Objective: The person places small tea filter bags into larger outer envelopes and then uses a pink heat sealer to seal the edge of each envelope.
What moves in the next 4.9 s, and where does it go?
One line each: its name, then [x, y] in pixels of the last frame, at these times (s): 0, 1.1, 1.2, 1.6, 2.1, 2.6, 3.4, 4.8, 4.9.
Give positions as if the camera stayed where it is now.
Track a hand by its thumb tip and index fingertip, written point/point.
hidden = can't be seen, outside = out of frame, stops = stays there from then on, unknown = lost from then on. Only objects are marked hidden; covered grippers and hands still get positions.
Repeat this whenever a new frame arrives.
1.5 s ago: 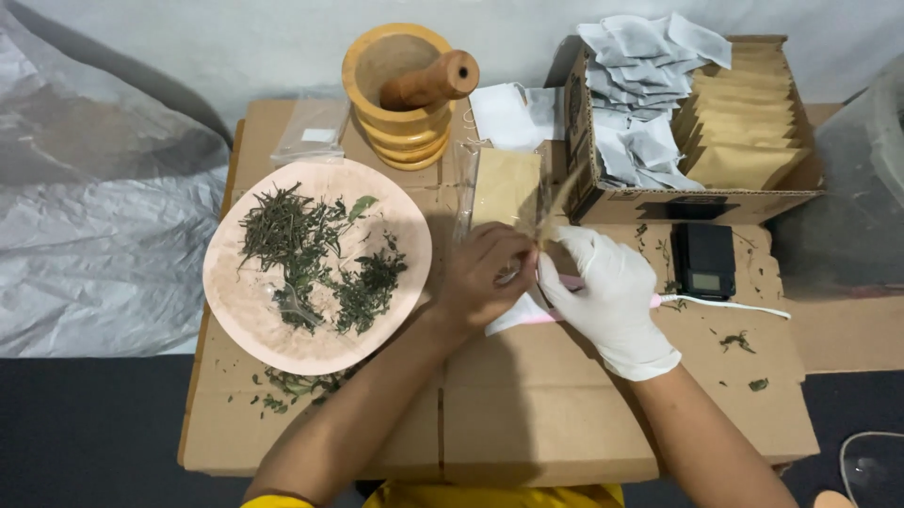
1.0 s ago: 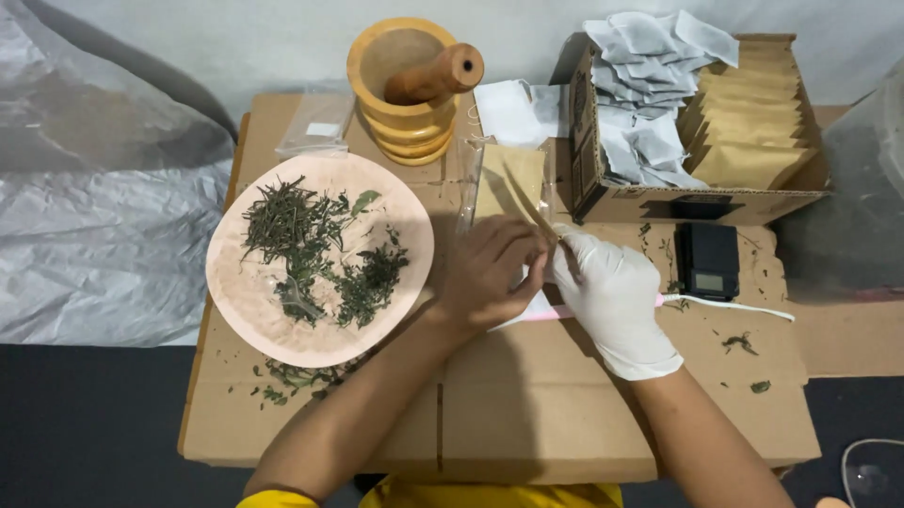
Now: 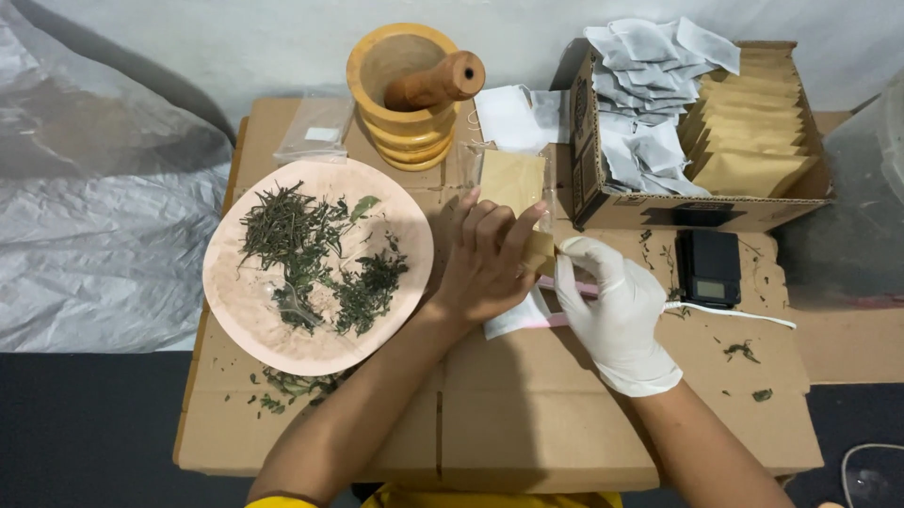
brown kraft paper envelope: [537, 253] [535, 248] [535, 247] [533, 245] [535, 245] [535, 256] [525, 260] [513, 268] [496, 258]
left hand: [530, 244]/[544, 202] [534, 245]/[542, 199] [533, 245]/[542, 199] [537, 241]/[542, 196] [526, 245]/[545, 198] [540, 256]/[542, 216] [532, 264]/[547, 227] [521, 268]/[548, 252] [538, 273]/[556, 267]
right hand: [569, 251]/[568, 246] [561, 246]/[562, 243] [562, 245]/[561, 242] [559, 247]/[553, 242] [550, 247]/[558, 244] [561, 243]/[560, 241] [552, 251]/[549, 257] [518, 334]/[550, 322] [518, 331]/[542, 322]

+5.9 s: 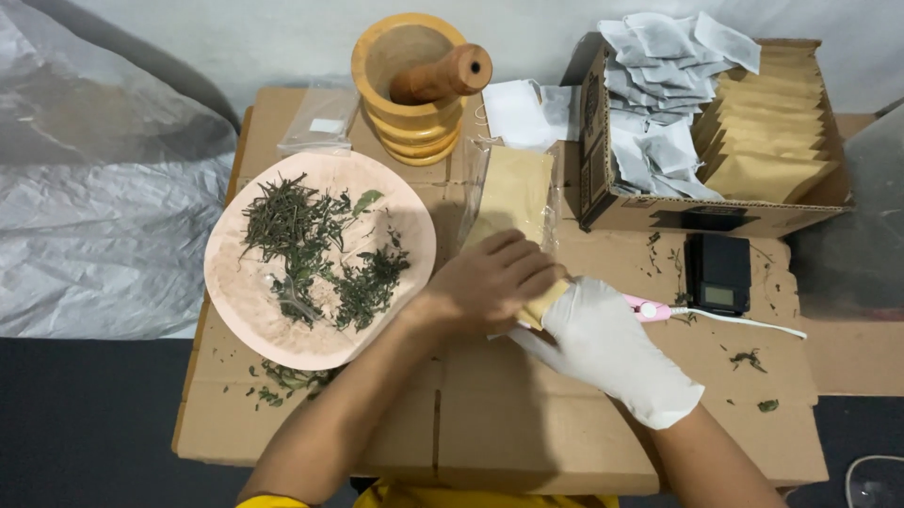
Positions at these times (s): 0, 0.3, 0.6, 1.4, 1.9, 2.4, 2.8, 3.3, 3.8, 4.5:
brown kraft paper envelope: [514, 268] [508, 267] [513, 269] [495, 243] [490, 241] [487, 239] [491, 234] [524, 294] [521, 295] [512, 279]
white tea filter bag: [515, 323] [515, 323] [515, 323] [515, 323] [474, 317] [463, 332] [520, 294] [559, 272] [535, 297] hidden
left hand: [533, 277]/[555, 277] [541, 283]/[566, 282] [530, 278]/[555, 264] [512, 244]/[510, 205] [506, 243]/[492, 200] [508, 245]/[491, 196] [517, 249]/[509, 195] [567, 323]/[560, 297] [539, 318]/[557, 277] [505, 309]/[546, 223]
right hand: [517, 334]/[537, 312] [509, 333]/[539, 317] [521, 333]/[556, 322] [501, 295]/[519, 277] [527, 274]/[531, 267] [501, 299]/[508, 283] [558, 255]/[556, 245] [599, 248]/[600, 236] [575, 270]/[580, 261] [542, 314]/[537, 300]

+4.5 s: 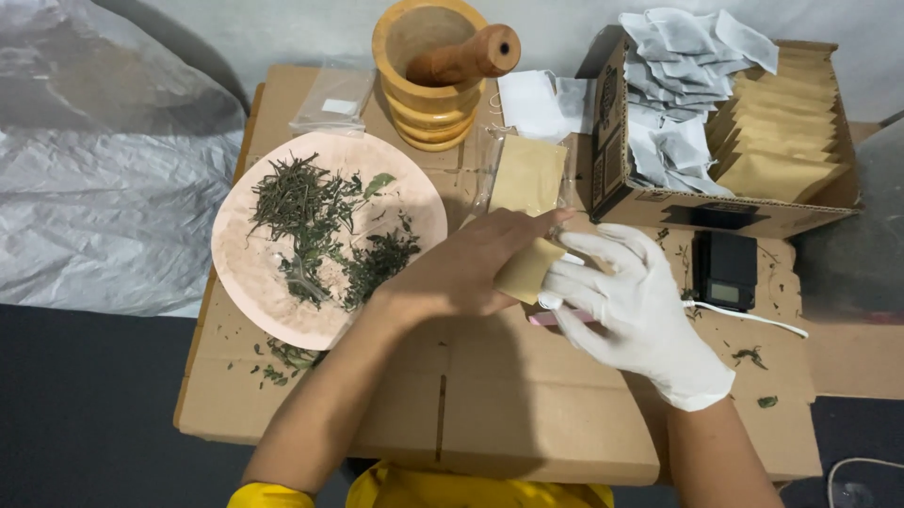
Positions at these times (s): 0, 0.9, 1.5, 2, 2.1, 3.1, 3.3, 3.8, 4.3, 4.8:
brown kraft paper envelope: [525, 268] [527, 271] [524, 269] [531, 262] [536, 258] [523, 294] [525, 297] [531, 332] [523, 310] [522, 304]
left hand: [516, 298]/[562, 213] [526, 296]/[574, 215] [529, 302]/[562, 184] [549, 286]/[564, 183] [557, 279]/[570, 228] [528, 253]/[529, 238] [524, 252]/[525, 238] [513, 265]/[523, 254] [520, 261]/[534, 226] [512, 256]/[521, 241]
right hand: [554, 303]/[550, 289] [537, 313]/[559, 305] [571, 298]/[572, 257] [569, 275]/[573, 258] [572, 268]/[579, 258] [535, 272]/[536, 254] [543, 281]/[541, 257] [556, 285]/[547, 270] [549, 277]/[537, 253] [538, 268]/[533, 259]

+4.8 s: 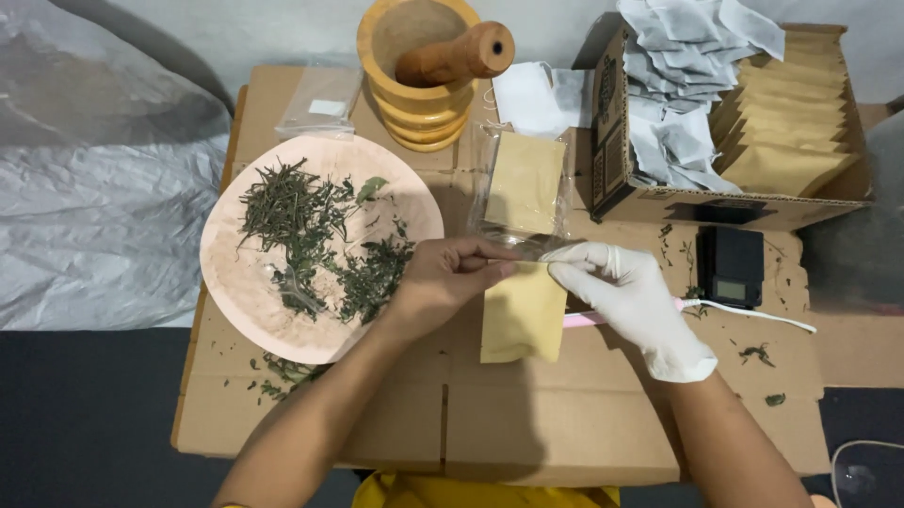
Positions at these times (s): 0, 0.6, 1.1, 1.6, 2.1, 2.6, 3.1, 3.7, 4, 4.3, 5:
brown kraft paper envelope: [524, 312] [527, 327] [531, 346] [531, 347] [532, 330] [531, 327] [520, 327] [533, 394] [520, 374] [531, 308] [523, 305]
left hand: [512, 262]/[522, 247] [523, 291]/[527, 273] [520, 304]/[522, 300] [518, 297]/[519, 297] [516, 281]/[519, 277] [519, 267]/[522, 268] [538, 279]/[535, 272] [546, 317]/[545, 329] [549, 315]/[559, 335] [521, 303]/[538, 292] [518, 261]/[507, 285]
right hand: [540, 274]/[535, 264] [533, 290]/[533, 287] [538, 303]/[538, 302] [542, 305]/[541, 294] [550, 289]/[552, 280] [575, 261]/[568, 262] [549, 287]/[550, 282] [557, 328]/[545, 312] [569, 335]/[558, 318] [587, 294]/[585, 286] [554, 271]/[555, 257]

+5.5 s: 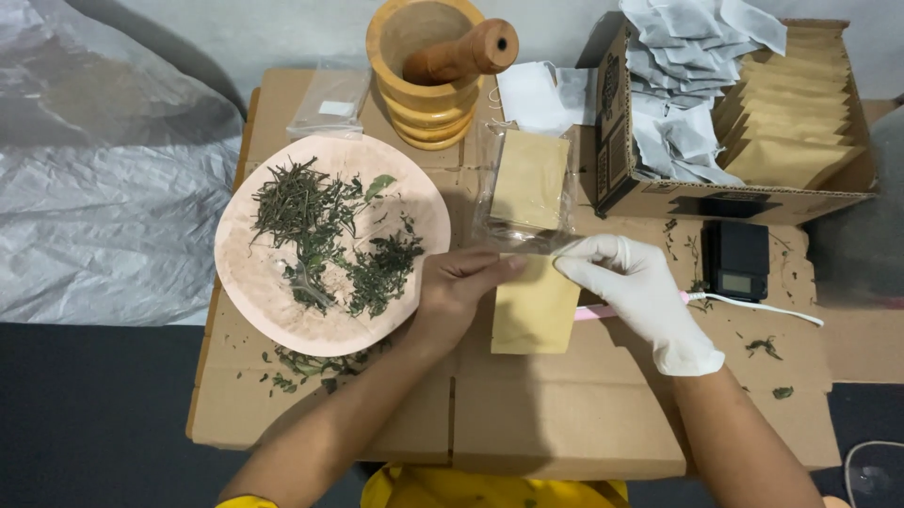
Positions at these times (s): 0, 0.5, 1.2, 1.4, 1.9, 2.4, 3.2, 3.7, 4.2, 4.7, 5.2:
brown kraft paper envelope: [535, 305] [525, 283] [519, 277] [520, 275] [520, 277] [516, 267] [534, 287] [531, 286] [535, 289] [536, 290] [551, 270]
pink heat sealer: [597, 303] [597, 303] [597, 303] [584, 296] [595, 273] [565, 246] [571, 263] stops
left hand: [532, 251]/[520, 284] [522, 244]/[519, 239] [496, 237]/[495, 234] [502, 235]/[499, 223] [503, 239]/[509, 225] [510, 234]/[504, 225] [527, 273]/[525, 264] [531, 271]/[526, 262] [532, 266]/[530, 258] [529, 268]/[526, 260] [526, 271]/[525, 263]
right hand: [555, 271]/[555, 263] [559, 260]/[564, 255] [582, 331]/[598, 256] [588, 323]/[598, 275] [593, 293]/[596, 247] [557, 273]/[575, 246] [560, 289]/[575, 261] [562, 290]/[573, 260] [562, 291]/[577, 256] [562, 292]/[575, 261] [556, 292]/[568, 251]

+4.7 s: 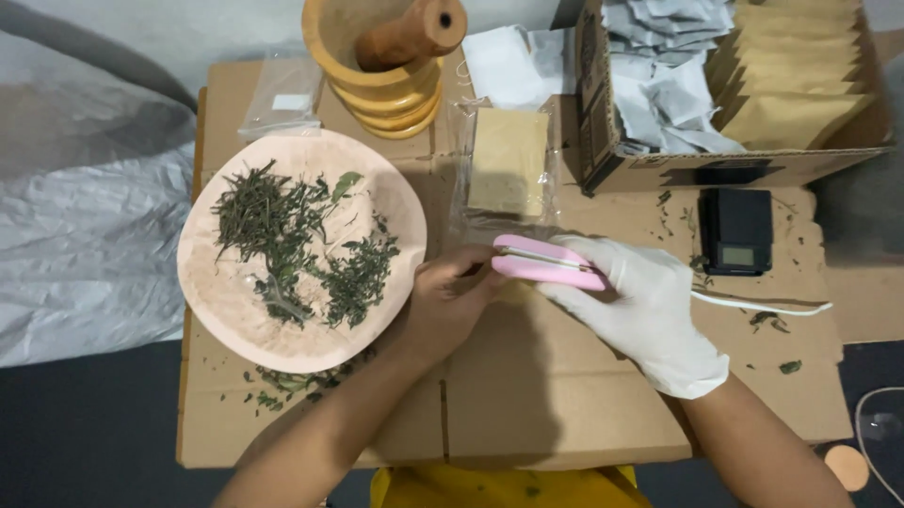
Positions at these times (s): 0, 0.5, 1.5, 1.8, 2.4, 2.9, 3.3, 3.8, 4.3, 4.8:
brown kraft paper envelope: [520, 288] [533, 267] [517, 293] [489, 278] [432, 245] [510, 274] [400, 223] [470, 283] [485, 240] [497, 204]
pink heat sealer: [551, 264] [547, 266] [548, 274] [550, 283] [645, 210] [574, 258] [644, 217] [552, 283] [531, 296] [578, 250]
left hand: [511, 265]/[506, 257] [506, 270]/[505, 262] [519, 274]/[523, 271] [518, 287]/[520, 289] [395, 239]/[398, 223] [506, 260]/[507, 255] [336, 202]/[343, 203] [471, 248]/[472, 245] [495, 275]/[481, 268] [536, 290]/[529, 273]
right hand: [548, 288]/[559, 254] [541, 289]/[550, 245] [553, 289]/[563, 266] [552, 297]/[562, 276] [632, 230]/[640, 209] [561, 287]/[570, 269] [570, 281]/[578, 260] [550, 294]/[558, 279] [525, 315]/[540, 296] [560, 269]/[565, 260]

